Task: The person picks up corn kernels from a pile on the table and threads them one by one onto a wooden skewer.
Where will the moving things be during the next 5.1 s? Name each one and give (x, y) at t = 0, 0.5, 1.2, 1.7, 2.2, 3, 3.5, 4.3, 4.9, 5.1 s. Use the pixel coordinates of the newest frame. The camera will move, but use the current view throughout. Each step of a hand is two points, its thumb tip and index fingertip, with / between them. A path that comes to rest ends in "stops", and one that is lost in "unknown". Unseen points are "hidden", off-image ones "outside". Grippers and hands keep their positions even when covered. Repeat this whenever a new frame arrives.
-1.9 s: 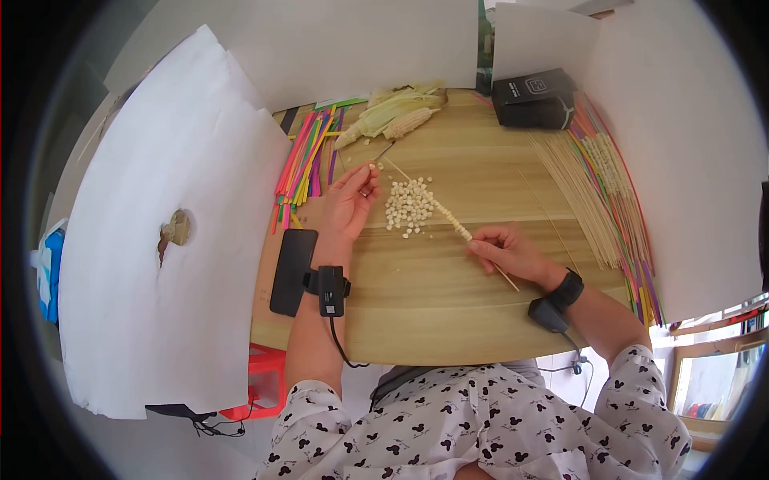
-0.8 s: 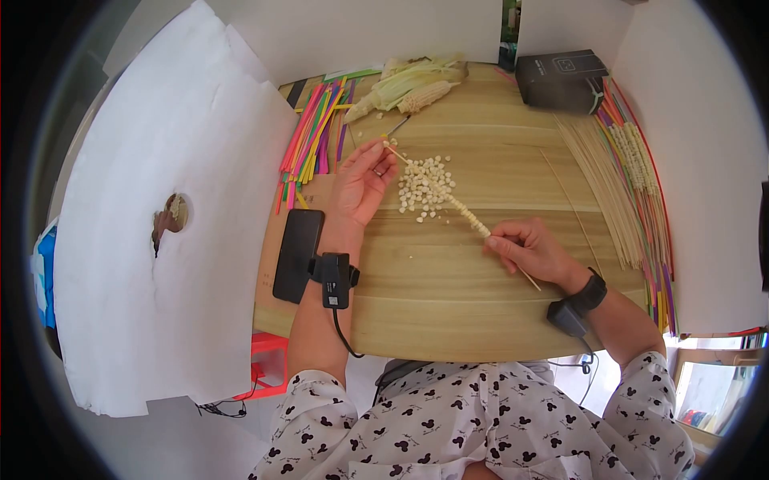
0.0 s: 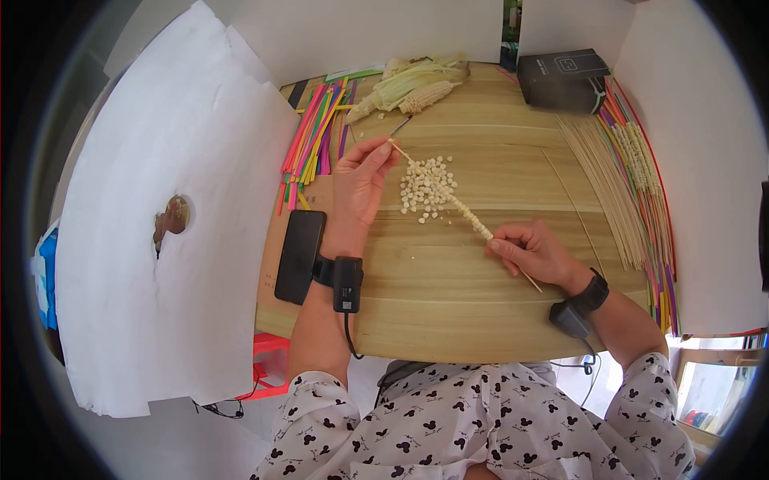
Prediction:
wooden skewer with corn kernels: (469, 215) (469, 215) (468, 214) (470, 212) (475, 201) (482, 199) (478, 200) (474, 195) (476, 212) (473, 217)
pale corn kernel: (392, 140) (395, 141) (392, 142) (406, 146) (448, 168) hidden hidden hidden hidden hidden
left hand: (385, 149)/(386, 137) (390, 148)/(391, 136) (380, 147)/(389, 137) (394, 151)/(403, 144) (435, 170)/(443, 164) (405, 176)/(407, 169) (413, 189)/(409, 184) (386, 156)/(389, 151) (380, 151)/(387, 143) (383, 152)/(391, 142)
right hand: (492, 244)/(494, 258) (493, 245)/(494, 259) (493, 244)/(495, 258) (495, 241)/(497, 257) (498, 236)/(504, 253) (498, 230)/(498, 243) (498, 231)/(498, 246) (498, 231)/(496, 243) (504, 244)/(502, 255) (502, 249)/(503, 261)

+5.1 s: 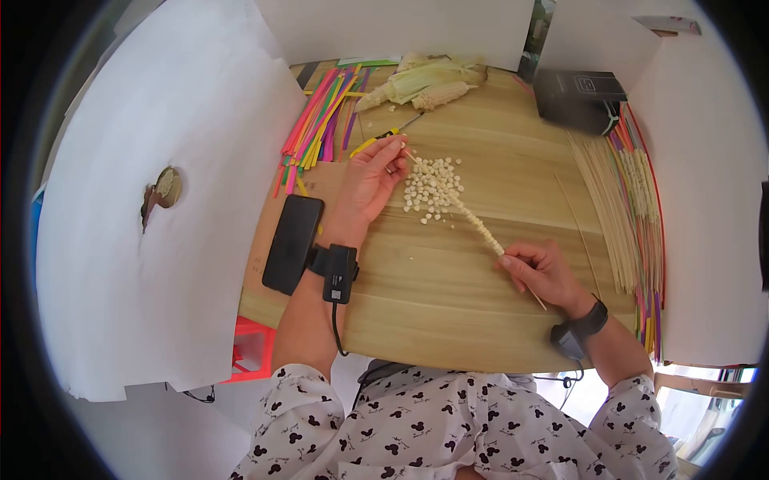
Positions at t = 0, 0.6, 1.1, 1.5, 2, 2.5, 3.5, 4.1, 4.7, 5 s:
left hand: (393, 146)/(403, 137) (407, 149)/(411, 137) (406, 152)/(409, 137) (408, 154)/(411, 138) (410, 154)/(410, 137) (409, 155)/(410, 143) (409, 147)/(413, 135) stops

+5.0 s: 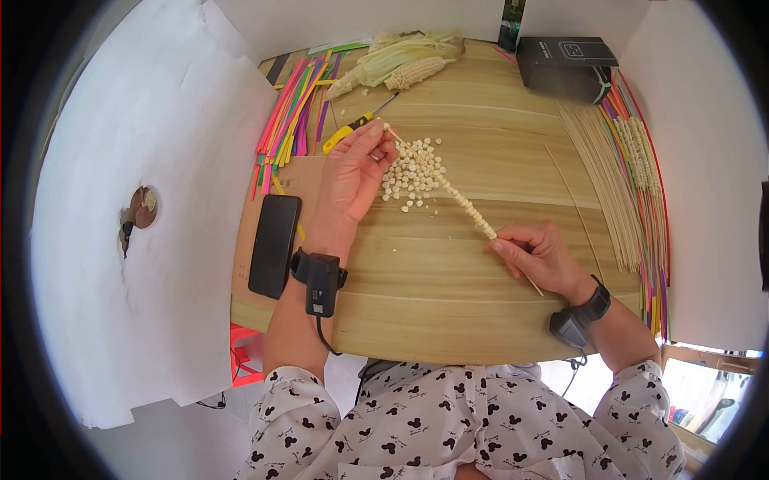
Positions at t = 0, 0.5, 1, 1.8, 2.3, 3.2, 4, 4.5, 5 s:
wooden skewer with corn kernels: (469, 206) (468, 206) (475, 201) (486, 193) (485, 197) (474, 208) stops
pale corn kernel: (387, 126) (391, 125) (431, 145) (454, 145) (449, 149) hidden hidden hidden hidden
left hand: (374, 130)/(382, 122) (378, 131)/(387, 123) (418, 149)/(426, 143) (409, 167)/(411, 160) (432, 191)/(431, 181) (370, 143)/(377, 139) (365, 135)/(376, 124) stops

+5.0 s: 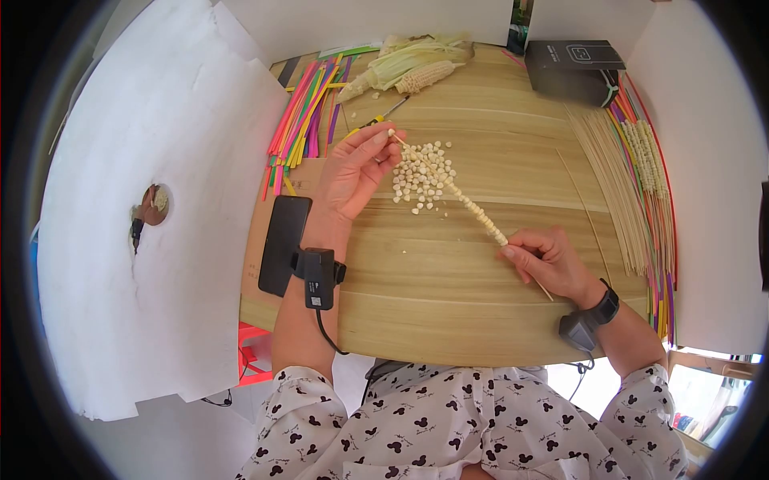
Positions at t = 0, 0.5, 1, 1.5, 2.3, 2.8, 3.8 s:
pale corn kernel: (390, 132) (396, 133) (397, 131) (397, 133) (397, 135) (426, 147) hidden
left hand: (379, 139)/(389, 125) (384, 140)/(394, 126) (385, 139)/(395, 124) (383, 141)/(392, 125) (386, 138)/(393, 127) (413, 151)/(423, 142) (406, 156)/(411, 146)

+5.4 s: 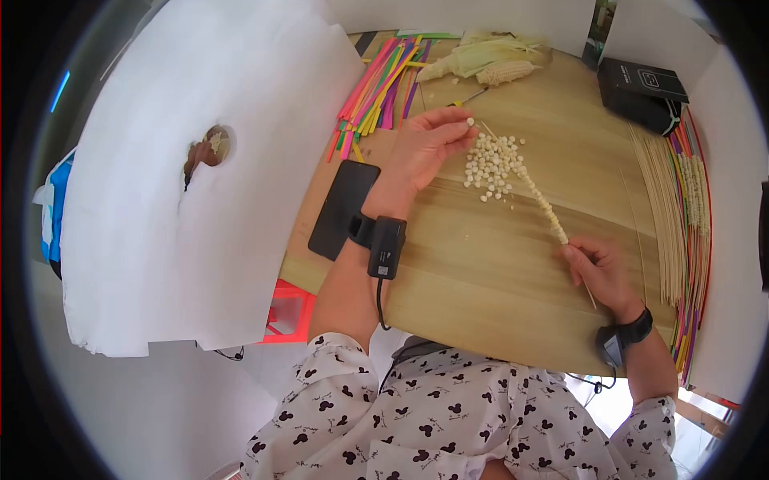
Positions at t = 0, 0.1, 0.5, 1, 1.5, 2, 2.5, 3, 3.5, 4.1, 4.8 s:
pale corn kernel: (470, 121) (472, 122) (474, 124) (478, 124) (477, 123) (478, 122) (481, 121) (485, 122) (485, 118) (483, 121) (491, 121)
left hand: (458, 123)/(465, 112) (463, 124)/(468, 112) (473, 128)/(475, 116) (476, 128)/(476, 116) (474, 127)/(474, 115) (477, 128)/(476, 115) (483, 128)/(480, 115) (485, 128)/(481, 116) (475, 118)/(480, 110) (472, 117)/(478, 116) (481, 125)/(489, 115)

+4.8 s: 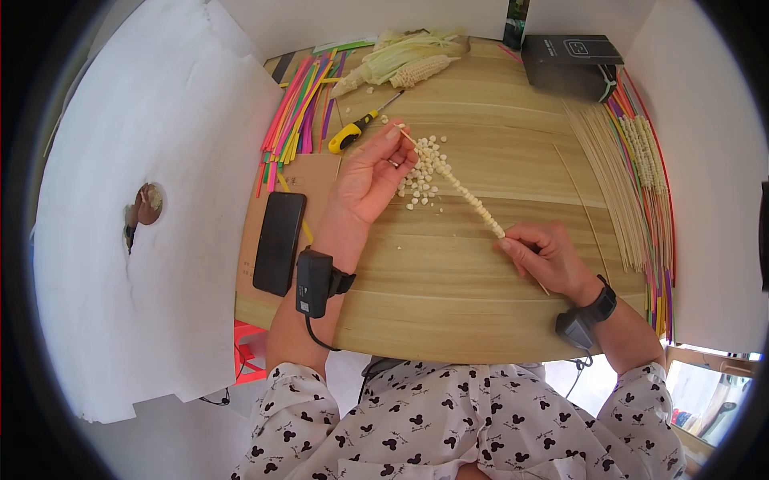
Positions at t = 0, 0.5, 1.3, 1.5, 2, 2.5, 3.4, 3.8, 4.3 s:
pale corn kernel: (401, 127) (425, 140) (417, 144) (392, 129) stops
left hand: (390, 133)/(399, 121) (411, 145)/(420, 135) (409, 145)/(417, 134) (381, 128)/(390, 120) (384, 129)/(390, 118) (389, 130)/(392, 120) (394, 134)/(394, 120) (396, 136)/(395, 123) (382, 126)/(391, 116)

